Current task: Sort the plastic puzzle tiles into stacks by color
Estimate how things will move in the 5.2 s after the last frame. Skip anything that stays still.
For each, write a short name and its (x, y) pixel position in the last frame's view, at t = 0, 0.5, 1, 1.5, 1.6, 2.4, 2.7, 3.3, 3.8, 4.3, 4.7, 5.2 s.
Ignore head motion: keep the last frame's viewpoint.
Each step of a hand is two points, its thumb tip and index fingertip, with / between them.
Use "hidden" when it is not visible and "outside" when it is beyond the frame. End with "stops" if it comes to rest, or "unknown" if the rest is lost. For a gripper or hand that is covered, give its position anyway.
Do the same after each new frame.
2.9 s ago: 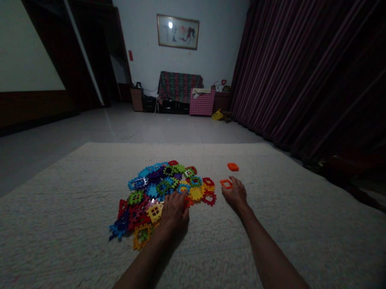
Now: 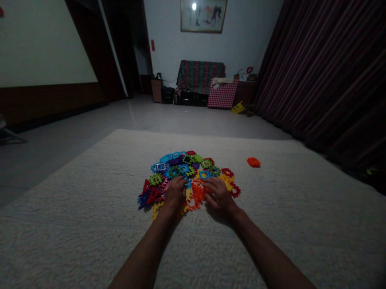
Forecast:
orange square frame tile: hidden hidden hidden hidden hidden (210, 185) (202, 185) (214, 178) (258, 163) (256, 158) stops
left hand: (183, 186)/(189, 183) (185, 188)/(189, 184) (183, 188)/(189, 184) (198, 197)/(201, 197) (198, 198)/(201, 198) (194, 184)/(197, 185) (197, 187)/(201, 186) (199, 191)/(205, 186) (200, 194)/(204, 190) stops
right hand: (206, 194)/(201, 186) (211, 195)/(203, 191) (207, 198)/(206, 200) (207, 204)/(202, 198) (207, 204)/(203, 199) (214, 182)/(211, 181) (204, 186)/(202, 181) (211, 181)/(210, 176) (253, 163)/(258, 161) (253, 159)/(258, 157) (250, 159)/(258, 157) (249, 161)/(259, 158)

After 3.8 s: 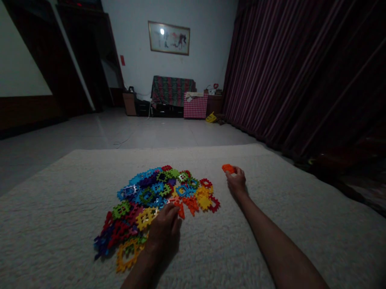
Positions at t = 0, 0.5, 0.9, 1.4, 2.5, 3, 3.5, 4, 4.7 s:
left hand: (176, 216)/(181, 210) (177, 216)/(182, 211) (178, 215)/(182, 212) (179, 216)/(183, 212) (180, 215)/(184, 211) (179, 215)/(184, 216) (177, 216)/(181, 216) (171, 212)/(175, 202) (173, 214)/(178, 205)
right hand: (226, 171)/(231, 168) (226, 166)/(231, 163) (224, 167)/(231, 163) (223, 169)/(232, 164) (215, 190)/(219, 182) (204, 203)/(202, 194) (197, 210)/(193, 207) (182, 223)/(173, 217) (191, 219)/(183, 219)

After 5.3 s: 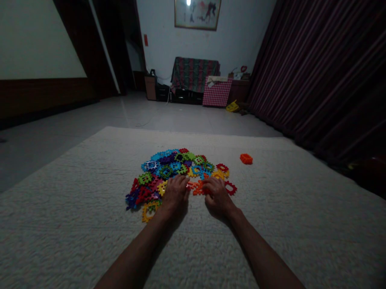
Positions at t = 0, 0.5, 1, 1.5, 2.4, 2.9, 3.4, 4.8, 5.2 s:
orange triangle tile: hidden (207, 184) (205, 182) (207, 183) (238, 179) (238, 180) hidden (251, 160) (250, 160)
orange triangle tile: (200, 190) (205, 201) stops
orange triangle tile: hidden (195, 185) (198, 194) stops
left hand: (188, 189)/(191, 182) (189, 189)/(191, 187) (192, 195)/(194, 194) (192, 193)/(195, 193) stops
right hand: (209, 195)/(202, 192) (214, 189)/(209, 189) (209, 187)/(208, 180) (207, 186)/(208, 179) (237, 181)/(235, 175) (244, 186)/(234, 175) unknown

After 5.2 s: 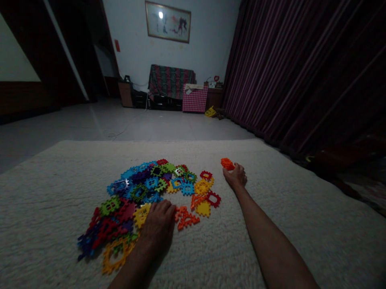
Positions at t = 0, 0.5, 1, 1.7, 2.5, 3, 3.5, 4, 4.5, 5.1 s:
left hand: (173, 212)/(177, 210) (172, 212)/(176, 211) (172, 211)/(175, 212) (177, 216)/(178, 219) (149, 187)/(142, 180) (163, 178)/(158, 171) (171, 181)/(166, 175) (165, 175)/(160, 172) (161, 199)/(160, 191) (164, 226)/(169, 215)
right hand: (225, 168)/(235, 164) (228, 175)/(234, 170) (199, 220)/(194, 210) (192, 220)/(186, 209) (190, 222)/(184, 215) (190, 222)/(184, 215) (190, 223)/(183, 216) (190, 223)/(183, 217) (191, 223)/(186, 222) (192, 223)/(187, 218)

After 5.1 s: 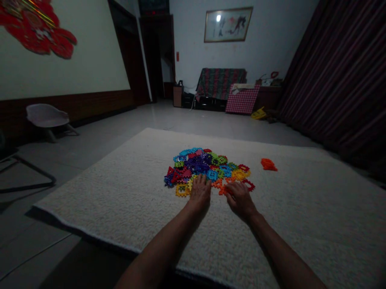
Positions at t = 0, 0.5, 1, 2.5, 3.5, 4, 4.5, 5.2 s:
orange triangle tile: (223, 190) (226, 194) (228, 184) (242, 184) (242, 184) (254, 177) (266, 171) (272, 167)
left hand: (208, 188)/(211, 183) (214, 195)/(215, 196) (221, 187)/(222, 183) (224, 184)/(226, 185) (225, 180)/(227, 182) (224, 179)/(226, 180) stops
right hand: (228, 193)/(224, 189) (231, 198)/(227, 192) (230, 188)/(226, 184) (240, 185)/(240, 179) (241, 189)/(240, 179) unknown

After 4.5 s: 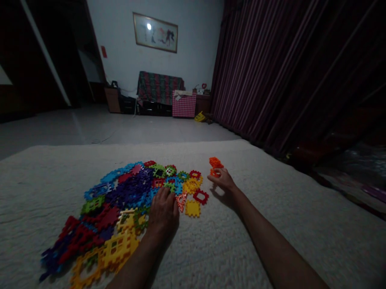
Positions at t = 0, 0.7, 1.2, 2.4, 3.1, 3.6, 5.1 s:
orange triangle tile: (215, 173) (219, 165) (216, 166) stops
orange triangle tile: (182, 201) (182, 201) (182, 201) (208, 179) (210, 183) (221, 165) (215, 171)
left hand: (174, 200)/(177, 199) (174, 200)/(178, 196) (171, 200)/(176, 195) (170, 198)/(176, 193) (170, 197)/(176, 194) (170, 198)/(175, 193) (150, 193)/(153, 182)
right hand: (210, 176)/(213, 172) (214, 168)/(221, 162) (212, 173)/(212, 167) (212, 172)/(210, 176) (205, 187)/(209, 185) (216, 167)/(222, 162) (170, 209)/(163, 205)

